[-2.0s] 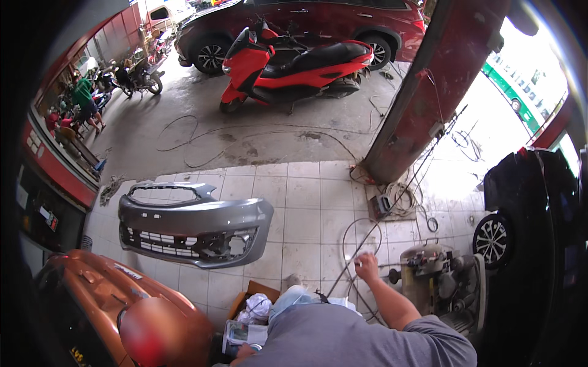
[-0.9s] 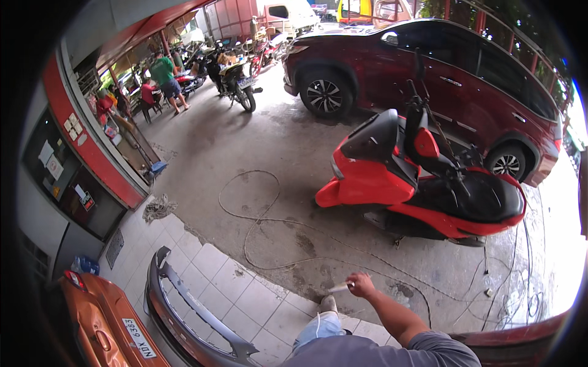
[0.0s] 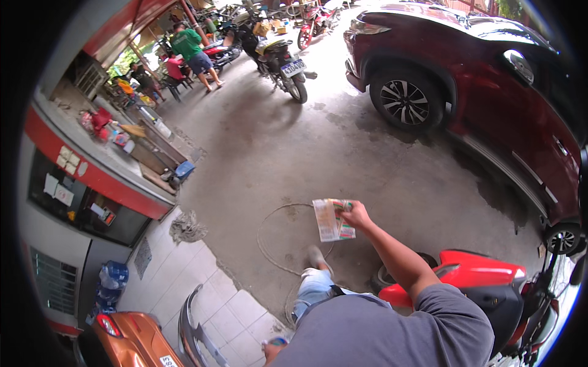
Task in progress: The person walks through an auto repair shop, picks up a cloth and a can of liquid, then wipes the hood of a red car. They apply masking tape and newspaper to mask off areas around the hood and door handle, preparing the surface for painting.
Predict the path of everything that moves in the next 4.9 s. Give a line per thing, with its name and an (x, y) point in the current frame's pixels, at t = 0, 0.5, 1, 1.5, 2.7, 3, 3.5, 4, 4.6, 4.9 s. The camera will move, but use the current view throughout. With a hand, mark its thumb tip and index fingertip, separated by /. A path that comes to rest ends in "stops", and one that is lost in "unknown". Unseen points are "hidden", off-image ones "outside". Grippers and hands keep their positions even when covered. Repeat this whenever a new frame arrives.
blue and white metal can: (277, 343) (267, 209) (276, 69) (318, 27) (323, 7) (337, 3) (358, 3) (380, 2) (408, 7) (424, 10)
teal can cap: hidden hidden (268, 73) (315, 27) (320, 6) (336, 2) (357, 3) (380, 1) (409, 6) (425, 10)
white cloth: hidden (251, 201) (263, 65) (322, 23) (327, 6) (341, 2) hidden hidden hidden hidden
flat printed plastic packet: (333, 219) (396, 224) (362, 109) (313, 46) (335, 12) (345, 2) (363, 3) (387, 3) (415, 9) (430, 12)
left hand: (288, 339)/(263, 338) (267, 216)/(252, 209) (277, 74)/(265, 68) (314, 30)/(320, 25) (320, 9)/(325, 5) (335, 5)/(340, 1) (356, 4)/(361, 2) (378, 3)/(384, 1) (406, 6)/(412, 7) (421, 10)/(428, 11)
right hand: (337, 216)/(337, 210) (398, 217)/(405, 218) (366, 105)/(367, 105) (315, 46)/(315, 47) (336, 12)/(337, 13) (346, 2)/(346, 2) (365, 2)/(366, 1) (376, 7)/(379, 10) (431, 8)/(433, 8) (445, 13)/(449, 11)

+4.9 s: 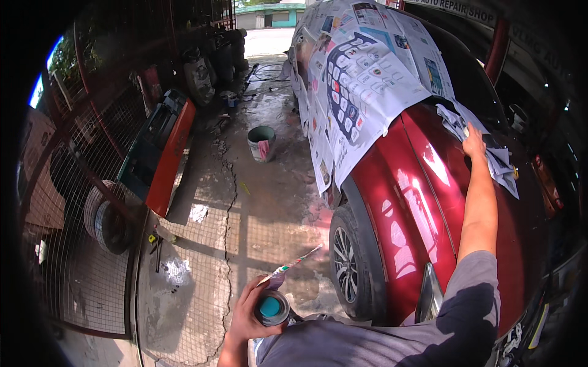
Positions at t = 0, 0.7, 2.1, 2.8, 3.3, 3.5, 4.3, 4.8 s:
blue and white metal can: (274, 309) (276, 161) (257, 106) (233, 94) (217, 88) (218, 82) (246, 68) (259, 63)
teal can cap: (268, 307) (276, 159) (258, 105) (232, 93) (213, 83) (215, 77) (244, 64) (253, 60)
white cloth: hidden hidden (263, 98) (229, 88) (214, 83) (219, 76) (254, 63) (267, 60)
flat printed plastic packet: (288, 266) (307, 153) hidden hidden hidden hidden hidden hidden
roll of masking tape: (468, 131) (406, 80) hidden hidden hidden hidden hidden hidden
left hand: (290, 326)/(271, 284) (272, 174)/(288, 151) (259, 111)/(262, 100) (216, 90)/(216, 91) (212, 80)/(215, 75) (215, 74)/(215, 71) (244, 62)/(240, 64) (251, 60)/(256, 61)
right hand: (473, 138)/(473, 120) (410, 96)/(406, 90) (251, 131)/(264, 121) (232, 98)/(233, 91) (216, 91)/(217, 85) (214, 85)/(220, 79) (243, 71)/(251, 65) (254, 65)/(262, 62)

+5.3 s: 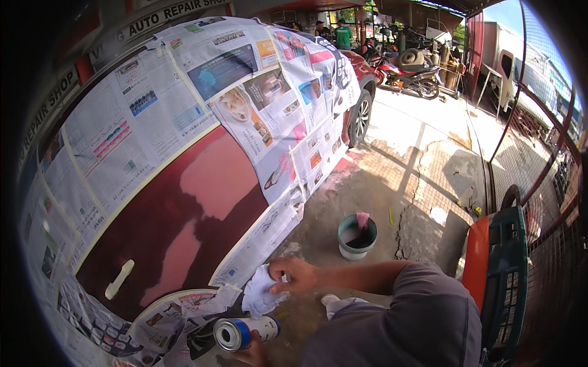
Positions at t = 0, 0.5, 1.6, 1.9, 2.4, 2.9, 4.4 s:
blue and white metal can: (246, 332) (245, 332) (258, 283) (257, 278) (256, 276) (255, 274) (201, 311)
white cloth: (263, 291) (307, 333) (274, 254) (274, 251) (273, 250) (268, 249) (136, 228)
left hand: (251, 331)/(220, 330) (250, 332)/(215, 329) (274, 280)/(250, 257) (275, 276)/(251, 254) (274, 273)/(251, 251) (271, 271)/(248, 252) (213, 318)/(194, 304)
right hand: (273, 293)/(279, 280) (322, 337)/(290, 330) (274, 234)/(259, 239) (274, 233)/(259, 238) (273, 231)/(257, 239) (269, 231)/(254, 239) (132, 248)/(127, 228)

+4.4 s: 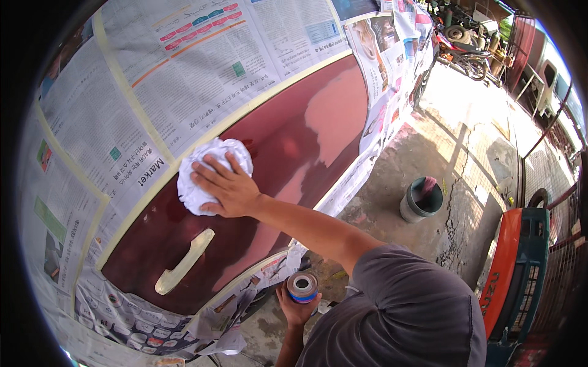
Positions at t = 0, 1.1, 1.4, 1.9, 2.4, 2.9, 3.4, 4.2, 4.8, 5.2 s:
blue and white metal can: (302, 288) (298, 297) (296, 298) (308, 298) (313, 294) (305, 302) (314, 286) (313, 292) (291, 313) (301, 307)
white cloth: (213, 174) (251, 207) (331, 115) (278, 191) (362, 128) (318, 191) (350, 157) (353, 159) (323, 185) (305, 214)
left hand: (318, 295)/(292, 279) (309, 310)/(294, 287) (309, 309)/(293, 285) (317, 312)/(307, 288) (323, 307)/(313, 283) (311, 314)/(305, 292) (318, 297)/(312, 273) (322, 306)/(306, 281) (299, 323)/(287, 302) (310, 324)/(293, 302)
right hand: (202, 208)/(194, 175) (239, 228)/(239, 197) (315, 124)/(332, 105) (263, 202)/(278, 176) (356, 124)/(368, 122) (313, 186)/(324, 185) (349, 154)/(356, 157) (355, 150)/(360, 154) (319, 182)/(332, 178) (305, 206)/(315, 204)

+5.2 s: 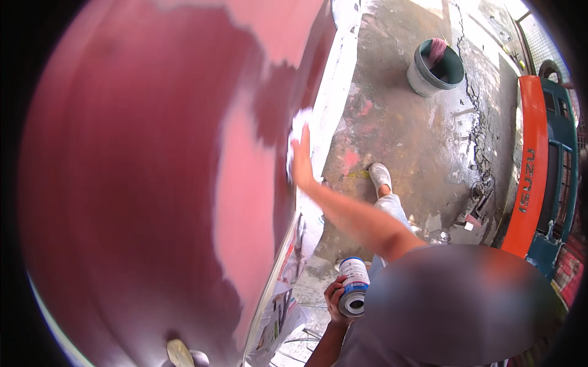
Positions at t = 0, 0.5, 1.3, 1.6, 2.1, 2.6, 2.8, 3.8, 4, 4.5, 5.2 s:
blue and white metal can: (354, 286) (309, 351) outside outside outside (293, 364) (295, 363) (314, 333) (320, 327) (318, 324) (339, 290)
white cloth: (300, 144) (239, 302) (231, 347) (228, 319) (220, 348) (200, 321) (212, 324) (188, 43) (131, 290) (146, 366) hidden
left hand: (373, 301)/(341, 291) (328, 349)/(295, 347) outside/(281, 365) outside outside (308, 366)/(279, 359) (311, 365)/(284, 360) (336, 334)/(299, 327) (341, 330)/(301, 323) (341, 326)/(301, 320) (361, 285)/(320, 292)
right hand: (294, 134)/(308, 120) (224, 310)/(245, 279) (217, 354)/(228, 332) (211, 327)/(208, 307) (211, 351)/(206, 344) (218, 326)/(189, 327) (220, 324)/(191, 327) (140, 72)/outside (156, 308)/(109, 290) outside unknown

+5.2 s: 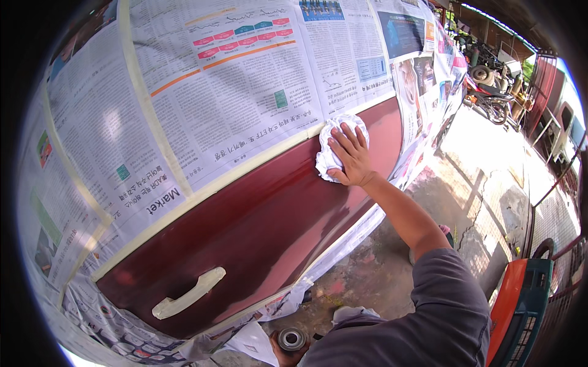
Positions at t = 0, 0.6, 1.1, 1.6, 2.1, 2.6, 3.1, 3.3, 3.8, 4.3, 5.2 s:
blue and white metal can: (292, 339) (298, 345) (292, 338) (310, 336) (302, 338) (265, 363) (255, 366) (250, 366) outside outside outside
white cloth: (342, 147) (352, 132) (211, 227) (379, 121) (123, 268) (124, 271) (137, 270) (124, 273) (138, 277) (236, 295) (246, 295)
left hand: (308, 343)/(279, 333) (318, 345)/(285, 340) (312, 342)/(280, 330) (330, 338)/(296, 331) (320, 340)/(286, 334) (281, 366)/(251, 360) (269, 366)/(241, 365) outside/(237, 365) outside outside outside
right hand: (328, 168)/(329, 137) (336, 132)/(348, 115) (208, 253)/(189, 237) (374, 115)/(384, 105) (140, 290)/(115, 280) (142, 292)/(119, 275) (146, 283)/(121, 274) (141, 290)/(117, 279) (148, 291)/(123, 283) (220, 302)/(224, 287) (227, 293)/(247, 283)

